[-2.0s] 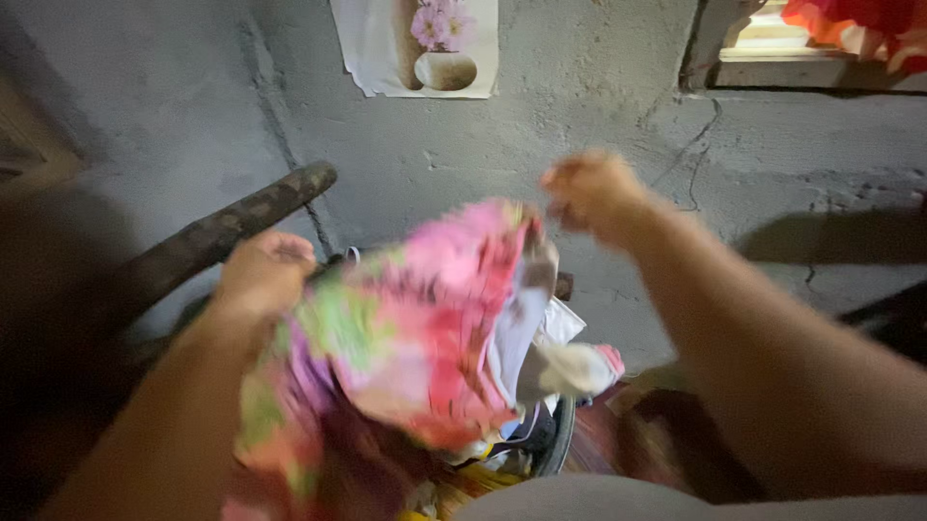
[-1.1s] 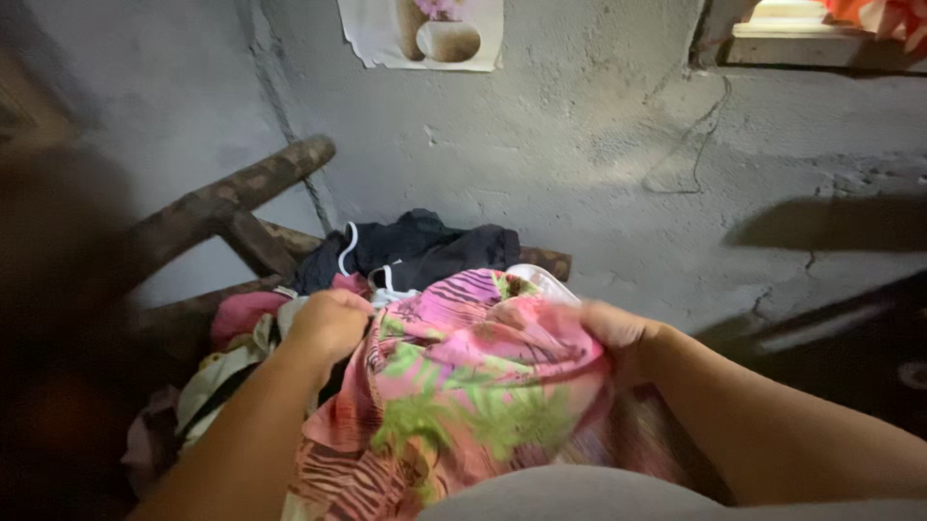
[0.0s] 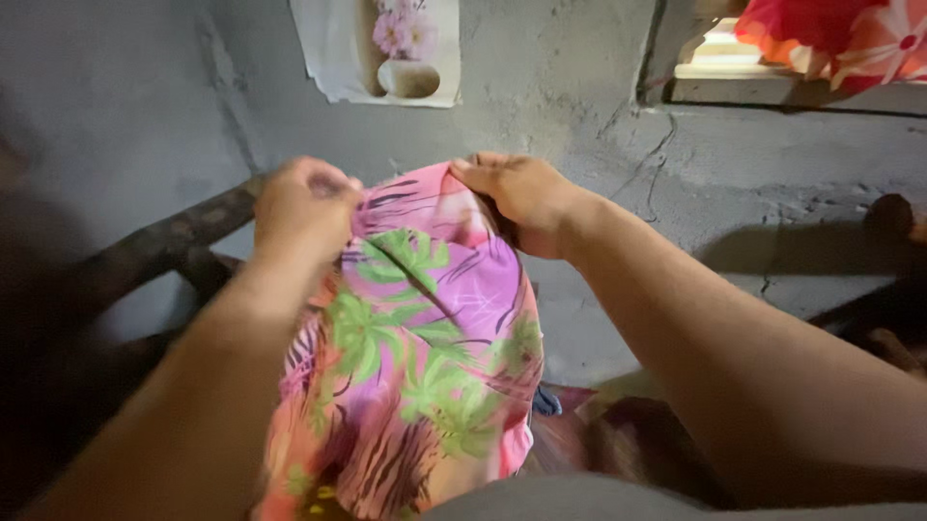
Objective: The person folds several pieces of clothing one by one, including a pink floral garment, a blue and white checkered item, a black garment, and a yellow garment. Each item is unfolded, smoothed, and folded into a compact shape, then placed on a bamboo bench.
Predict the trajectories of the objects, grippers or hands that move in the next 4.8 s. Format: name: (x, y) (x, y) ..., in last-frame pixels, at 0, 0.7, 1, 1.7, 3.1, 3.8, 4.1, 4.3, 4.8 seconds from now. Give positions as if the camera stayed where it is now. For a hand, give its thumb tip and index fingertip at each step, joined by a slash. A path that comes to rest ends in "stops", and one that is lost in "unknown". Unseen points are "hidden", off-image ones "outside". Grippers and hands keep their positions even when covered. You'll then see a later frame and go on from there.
pink floral garment: (420, 340) (474, 348) (474, 340) (464, 340) (462, 280) (453, 276) (503, 244) (472, 226) (512, 171)
left hand: (365, 177)/(355, 182) (446, 259)/(470, 257) (472, 266)/(506, 269) (404, 152)/(388, 127) (411, 67)/(383, 53) outside (343, 202)/(375, 236) (379, 221)/(456, 250) (405, 188)/(455, 178)
right hand: (463, 178)/(457, 192) (461, 155)/(455, 172) (472, 149)/(465, 166) (481, 161)/(470, 130) (654, 102)/(629, 103) (533, 281)/(530, 264) (565, 188)/(549, 182) (517, 154)/(514, 156) (616, 122)/(566, 117)

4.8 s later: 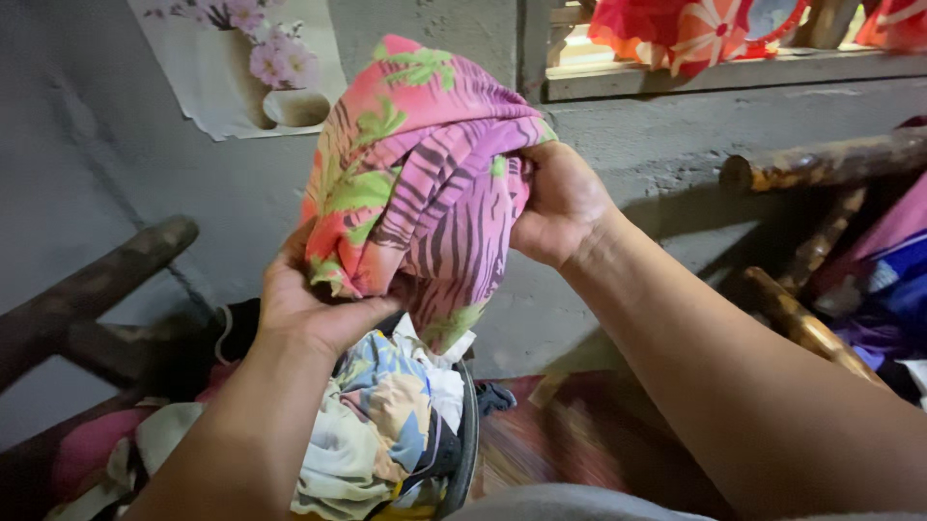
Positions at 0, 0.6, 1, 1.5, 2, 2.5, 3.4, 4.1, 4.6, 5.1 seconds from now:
pink floral garment: (420, 181) (420, 200) (409, 216) (536, 199) (555, 261) (606, 248) (869, 348) outside stops
left hand: (314, 211)/(366, 194) (301, 202)/(331, 180) (376, 192)/(385, 193) (405, 212)/(418, 249) (604, 222)/(605, 218) (679, 211)/(664, 195) outside (907, 241)/(883, 253) (843, 247)/(825, 254) (710, 254)/(708, 261)
right hand: (507, 126)/(462, 125) (536, 174)/(505, 168) (524, 180)/(447, 225) (589, 157)/(556, 165) (596, 189)/(564, 213) (709, 221)/(658, 239) outside (874, 250)/(847, 259) (807, 248)/(776, 252) (697, 255)/(668, 268)

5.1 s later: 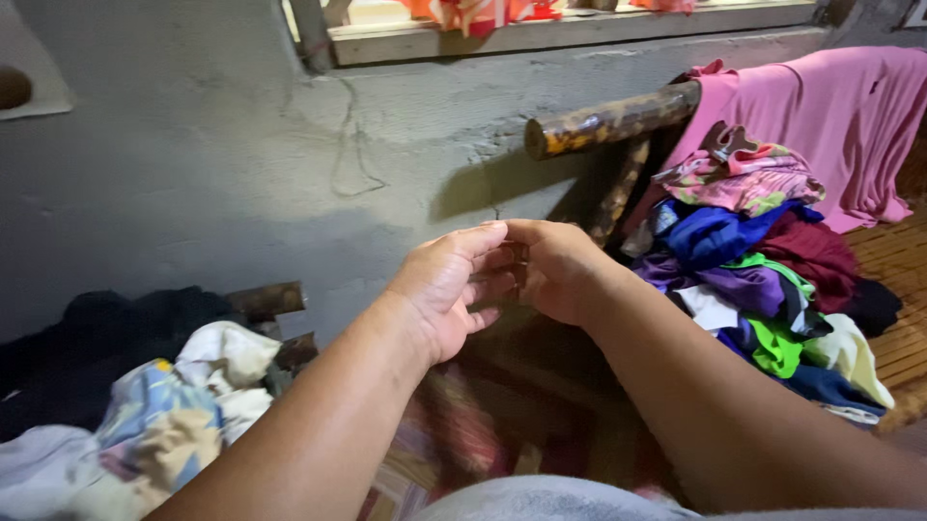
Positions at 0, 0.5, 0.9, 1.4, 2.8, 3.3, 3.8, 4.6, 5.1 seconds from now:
blue checkered shorts with pale lining: (51, 475) (51, 475) (51, 475) (51, 475) (51, 475) outside outside outside outside
left hand: (498, 228)/(505, 232) (387, 272)/(407, 275) (356, 274)/(379, 275) (198, 358)/(177, 352) (193, 404)/(175, 416) (165, 471)/(144, 470) (151, 490)/(121, 518) outside (118, 256)/(105, 218)
right hand: (502, 225)/(478, 242) (406, 263)/(378, 287) (388, 263)/(364, 286) (403, 224)/(400, 229) (376, 252)/(374, 252) (245, 290)/(244, 294) (120, 419)/(115, 419) outside (49, 273)/(85, 274)

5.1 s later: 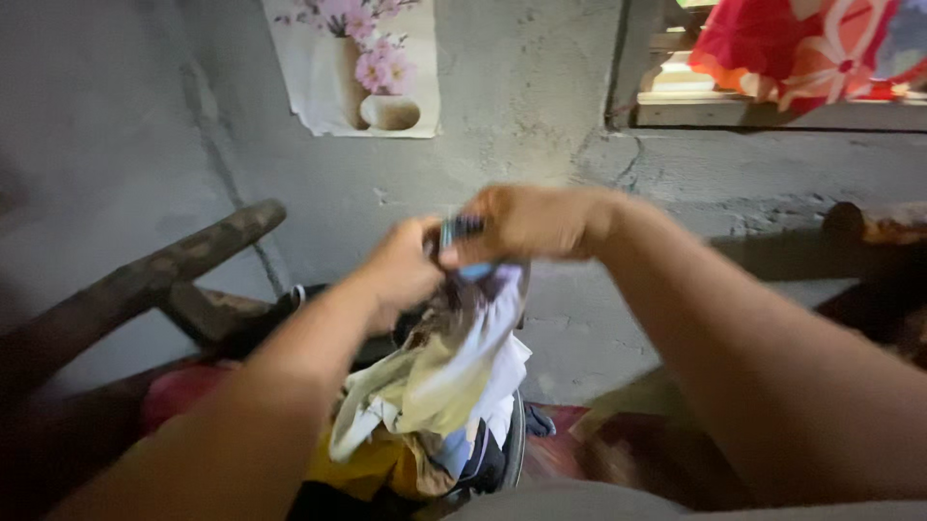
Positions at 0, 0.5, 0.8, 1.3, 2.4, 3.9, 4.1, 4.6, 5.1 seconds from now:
blue checkered shorts with pale lining: (449, 340) (432, 361) (443, 382) (455, 359) (495, 370) (485, 350) (482, 328) (488, 350) (482, 309)
left hand: (463, 253)/(458, 225) (422, 295)/(401, 261) (407, 313)/(420, 300) (429, 302)/(432, 306) (453, 311)/(460, 307) (437, 212)/(469, 248) (415, 216)/(435, 235) (473, 250)/(473, 250) (413, 304)/(424, 319)
right hand: (456, 254)/(459, 260) (468, 248)/(455, 254) (445, 298)/(441, 291) (473, 304)/(457, 299) (500, 335)/(496, 335) (464, 274)/(456, 273) (505, 228)/(492, 244) (467, 254)/(466, 260) (526, 186)/(512, 195)

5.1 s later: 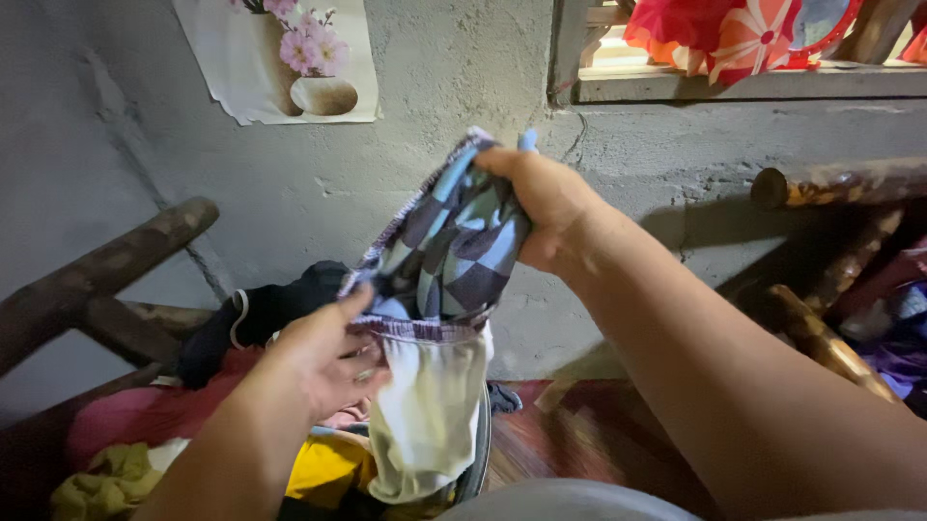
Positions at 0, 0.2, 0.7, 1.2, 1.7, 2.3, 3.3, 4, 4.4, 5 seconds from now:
blue checkered shorts with pale lining: (435, 297) (420, 304) (441, 378) (435, 356) (436, 336) (437, 315) (426, 321) (393, 290) (421, 275) (435, 286)
left hand: (366, 291)/(380, 305) (347, 259)/(376, 265) (419, 289)/(414, 250) (393, 261)/(404, 257) (386, 265)/(402, 258) (420, 259)/(426, 252) (370, 226)/(402, 241) (392, 222)/(408, 214) (302, 284)/(297, 273) (234, 249)/(269, 256)
right hand: (478, 160)/(463, 170) (460, 234)/(471, 225) (434, 269)/(423, 264) (422, 283)/(414, 278) (430, 293)/(429, 286) (437, 259)/(422, 255) (442, 220)/(450, 207) (431, 221)/(418, 239) (564, 87)/(529, 116) (597, 92)/(576, 119)

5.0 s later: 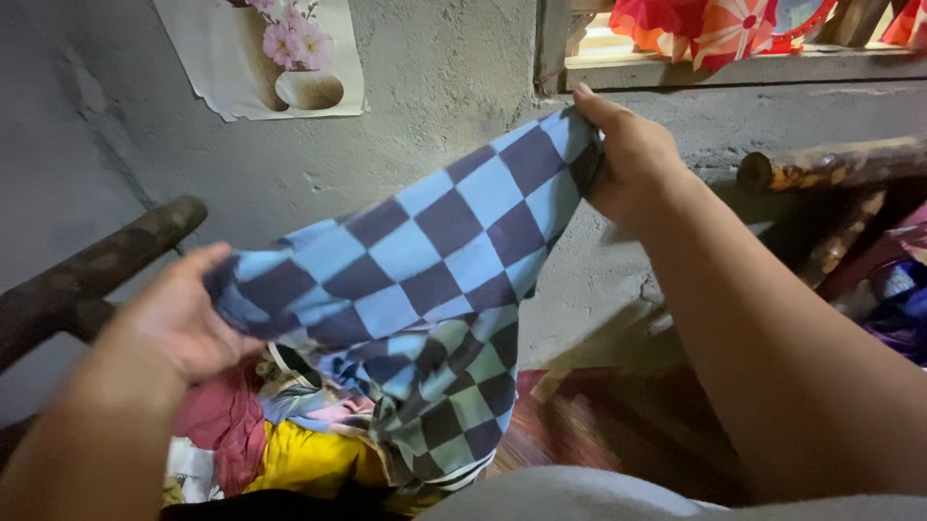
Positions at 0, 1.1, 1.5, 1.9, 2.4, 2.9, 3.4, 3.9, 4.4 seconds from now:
blue checkered shorts with pale lining: (427, 282) (384, 271) (401, 362) (314, 286) (328, 255) (372, 280) (368, 291) (359, 346) (387, 360)
left hand: (226, 249)/(262, 256) (64, 139)/(212, 157) (337, 252)/(373, 269) (129, 79)/(163, 90) (132, 147)/(191, 139) (232, 219)/(272, 228) (229, 255)/(289, 271) (226, 251)/(270, 269) (238, 250)/(296, 271)
right hand: (583, 86)/(563, 113) (570, 153)/(555, 165) (468, 302)/(440, 277) (438, 301)/(415, 324) (520, 184)/(501, 187) (531, 214)/(505, 197) (525, 232)/(520, 220) (501, 275)/(485, 256) (495, 262)/(492, 278)

